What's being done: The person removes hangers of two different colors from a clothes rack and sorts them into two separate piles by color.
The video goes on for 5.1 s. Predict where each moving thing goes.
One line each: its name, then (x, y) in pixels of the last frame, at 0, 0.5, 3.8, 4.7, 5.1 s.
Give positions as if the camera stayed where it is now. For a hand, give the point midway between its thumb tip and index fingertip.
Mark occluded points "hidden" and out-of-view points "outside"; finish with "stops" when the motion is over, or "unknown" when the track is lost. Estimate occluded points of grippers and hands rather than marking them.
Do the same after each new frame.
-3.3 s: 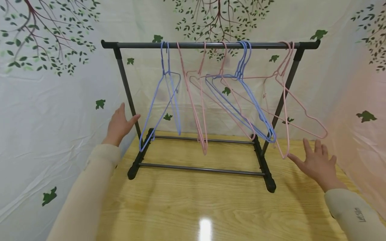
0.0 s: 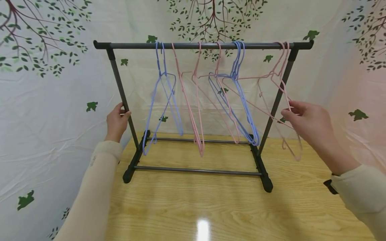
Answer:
pink wire hanger: (280, 109) (284, 110) (346, 145) (305, 178) (298, 180)
right hand: (285, 105) (294, 108) (358, 166) (327, 181) (331, 183)

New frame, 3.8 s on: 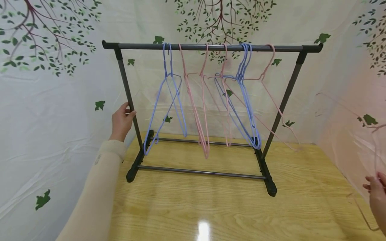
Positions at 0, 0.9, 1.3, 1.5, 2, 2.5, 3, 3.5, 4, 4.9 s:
pink wire hanger: (356, 151) (312, 183) (305, 185) stops
pink wire hanger: (264, 107) (264, 107) (264, 107) (264, 107) (264, 107) (264, 107) (264, 107) (264, 107) (264, 107) (276, 103)
right hand: (367, 173) (334, 187) (338, 189) (340, 186) (337, 168) (319, 137) (297, 113) (276, 116) (274, 118) (289, 115)

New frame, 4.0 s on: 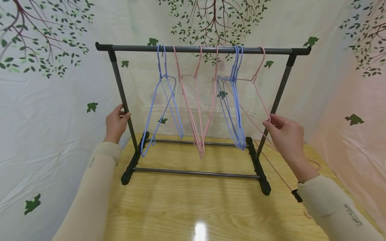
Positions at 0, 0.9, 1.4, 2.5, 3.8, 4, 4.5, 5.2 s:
pink wire hanger: (255, 108) (266, 104) (278, 107) (318, 115) (306, 171) (300, 178) (300, 182) (295, 180)
right hand: (266, 119) (280, 115) (294, 125) (345, 148) (317, 174) (313, 178) (323, 184) (316, 170)

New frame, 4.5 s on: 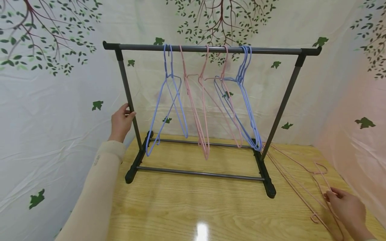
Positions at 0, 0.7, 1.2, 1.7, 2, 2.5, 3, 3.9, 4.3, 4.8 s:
pink wire hanger: (223, 107) (223, 107) (223, 107) (223, 107) (223, 107) (223, 107) (223, 107) (224, 105) (227, 103) (235, 96)
right hand: (331, 189) (324, 174) (314, 145) (293, 117) (269, 105) (237, 108) (232, 115) (235, 116) (240, 114) (249, 111)

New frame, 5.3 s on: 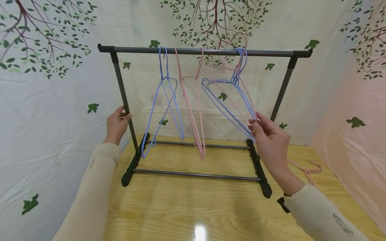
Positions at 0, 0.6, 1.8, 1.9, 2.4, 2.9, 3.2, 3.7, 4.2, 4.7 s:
pink wire hanger: (239, 100) (269, 93) (349, 76) (352, 82) (328, 126) (305, 170) (303, 179) (299, 182) stops
right hand: (255, 117) (295, 117) (362, 119) (364, 122) (340, 141) (317, 170) (315, 181) unknown

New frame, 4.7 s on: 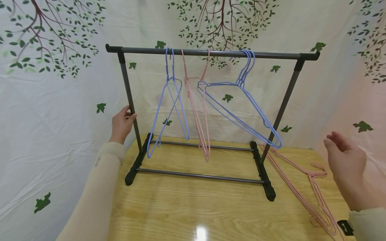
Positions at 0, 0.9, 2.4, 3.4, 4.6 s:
pink wire hanger: (201, 114) (201, 114) (211, 110) (222, 108) (223, 113)
pink wire hanger: (195, 114) (195, 114) (202, 112) (200, 108) (210, 113)
right hand: (328, 135) (226, 107) (221, 113) (234, 121) (239, 111)

